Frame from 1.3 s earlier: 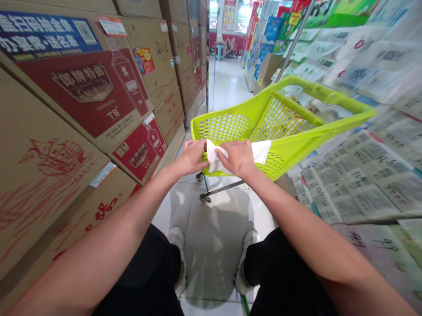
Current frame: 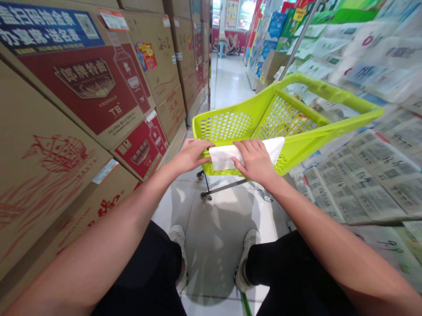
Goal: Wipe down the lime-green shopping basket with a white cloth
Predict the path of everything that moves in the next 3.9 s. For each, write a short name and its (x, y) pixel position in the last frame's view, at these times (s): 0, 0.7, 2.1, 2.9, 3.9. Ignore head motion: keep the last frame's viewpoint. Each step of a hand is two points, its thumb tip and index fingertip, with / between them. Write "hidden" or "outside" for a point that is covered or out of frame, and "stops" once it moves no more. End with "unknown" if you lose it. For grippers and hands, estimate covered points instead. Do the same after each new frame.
white cloth: (244, 154) (256, 155) (288, 145) (303, 143) (273, 148)
left hand: (211, 159)/(215, 148) (216, 160)/(219, 148) (210, 158)/(203, 156) (209, 155)/(198, 156) (211, 154)/(201, 155)
right hand: (233, 158)/(234, 144) (238, 142)/(248, 147) (264, 135)/(268, 133) (282, 130)/(283, 134) (246, 147)/(255, 138)

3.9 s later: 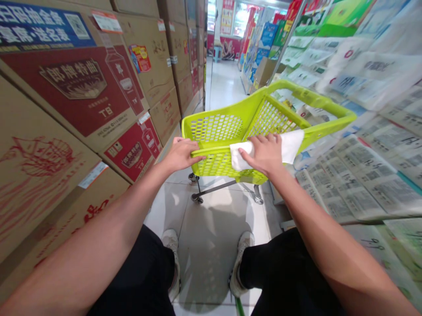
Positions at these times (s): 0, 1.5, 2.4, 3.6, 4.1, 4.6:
lime-green shopping cart: (255, 133) (258, 132) (256, 131) (234, 128) (229, 124) (225, 124)
white cloth: (266, 151) (223, 164) (240, 159) (241, 167) (224, 167) (230, 173)
left hand: (205, 157)/(195, 158) (202, 158)/(200, 160) (206, 165)/(204, 159) (225, 168)/(231, 162) (197, 154)/(199, 150) (206, 167)/(208, 163)
right hand: (240, 150)/(248, 141) (204, 156)/(213, 154) (224, 150)/(231, 156) (228, 166)/(235, 166) (224, 167)/(229, 158) (215, 174)/(225, 169)

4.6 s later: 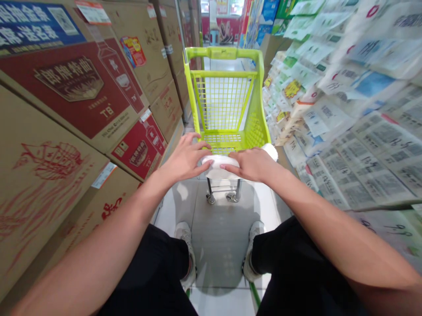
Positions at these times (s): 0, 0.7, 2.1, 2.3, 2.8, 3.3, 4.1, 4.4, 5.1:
white cloth: (236, 164) (244, 165) (249, 165) (242, 166) (250, 163) (245, 164) (238, 165) (239, 165) (263, 163)
left hand: (211, 160)/(213, 156) (220, 173)/(216, 165) (223, 147)/(232, 146) (220, 145)/(226, 153) (227, 147)/(234, 151) (224, 152)/(224, 158) (221, 162)/(217, 162) (220, 148)/(226, 150) (208, 143)/(209, 125)
right hand: (221, 166)/(231, 160) (225, 173)/(230, 167) (210, 161)/(224, 161) (210, 163)/(221, 162) (221, 164)/(233, 162) (226, 165)/(242, 165) (232, 168)/(247, 166) (229, 168)/(241, 165) (253, 167)/(266, 164)

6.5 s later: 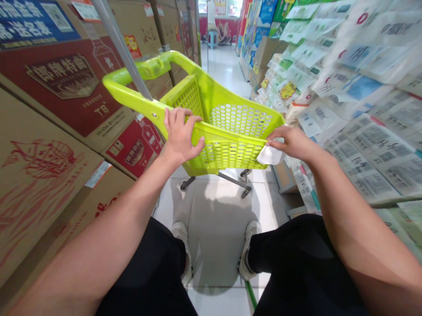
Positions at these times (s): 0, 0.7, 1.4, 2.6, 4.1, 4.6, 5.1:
white cloth: (272, 153) (271, 153) (247, 149) (247, 148) (236, 145) (257, 150) (236, 145)
left hand: (207, 139)/(200, 122) (211, 139)/(203, 123) (212, 142)/(206, 123) (205, 134)/(207, 125) (207, 128)/(210, 124) (205, 127)/(206, 127) (207, 128)/(210, 125)
right hand: (267, 143)/(265, 144) (264, 145)/(264, 146) (211, 138)/(211, 129) (235, 127)/(241, 140) (224, 123)/(230, 138) (250, 133)/(255, 144) (223, 127)/(227, 138)

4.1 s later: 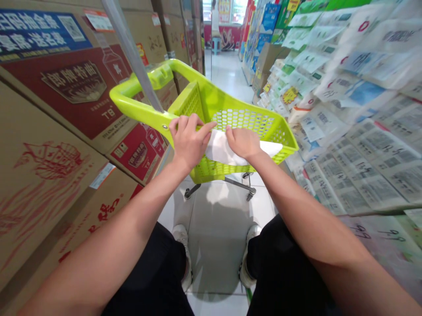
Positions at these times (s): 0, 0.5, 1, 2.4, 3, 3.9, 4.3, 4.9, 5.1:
white cloth: (237, 148) (258, 154) (238, 149) (261, 152) (240, 150) (235, 149) (257, 153) (240, 151) (250, 152)
left hand: (209, 132)/(212, 128) (207, 131)/(208, 130) (209, 132)/(212, 129) (211, 141)/(215, 131) (212, 138)/(211, 131) (214, 137)/(209, 131) (208, 136)/(206, 128) (206, 135)/(204, 129) (211, 136)/(207, 129)
right hand: (226, 127)/(231, 141) (252, 137)/(256, 148) (225, 130)/(229, 141) (257, 136)/(260, 147) (224, 136)/(231, 140) (213, 130)/(221, 138) (254, 133)/(260, 145) (233, 138)/(238, 143) (242, 144)/(249, 146)

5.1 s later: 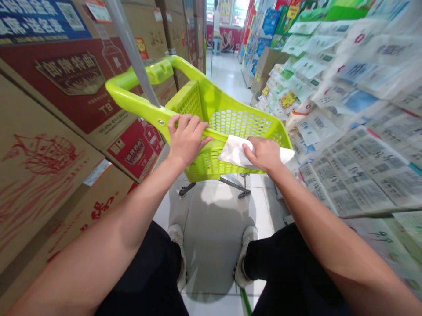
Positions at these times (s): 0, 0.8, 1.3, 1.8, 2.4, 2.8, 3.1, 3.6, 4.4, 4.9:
lime-green shopping cart: (210, 126) (207, 125) (211, 125) (209, 126) (213, 128) (211, 127) (214, 129) (208, 127) (210, 128) (221, 128)
white cloth: (251, 154) (258, 156) (238, 149) (247, 152) (234, 151) (251, 154) (240, 151) (250, 159) (244, 159) (242, 152)
left hand: (214, 136)/(209, 129) (209, 134)/(203, 128) (214, 135)/(207, 129) (212, 136)/(205, 129) (218, 136)/(212, 132) (217, 136)/(210, 130) (220, 138)/(216, 132) (209, 139)/(201, 131) (207, 139)/(200, 130) (218, 137)/(213, 130)
right hand: (243, 145)/(249, 147) (249, 148)/(257, 150) (223, 143)/(235, 142) (241, 149)/(247, 147) (217, 143)/(226, 141) (244, 150)/(252, 150) (226, 146)/(237, 144) (244, 142)/(251, 156) (232, 150)/(239, 152) (230, 142)/(237, 145)

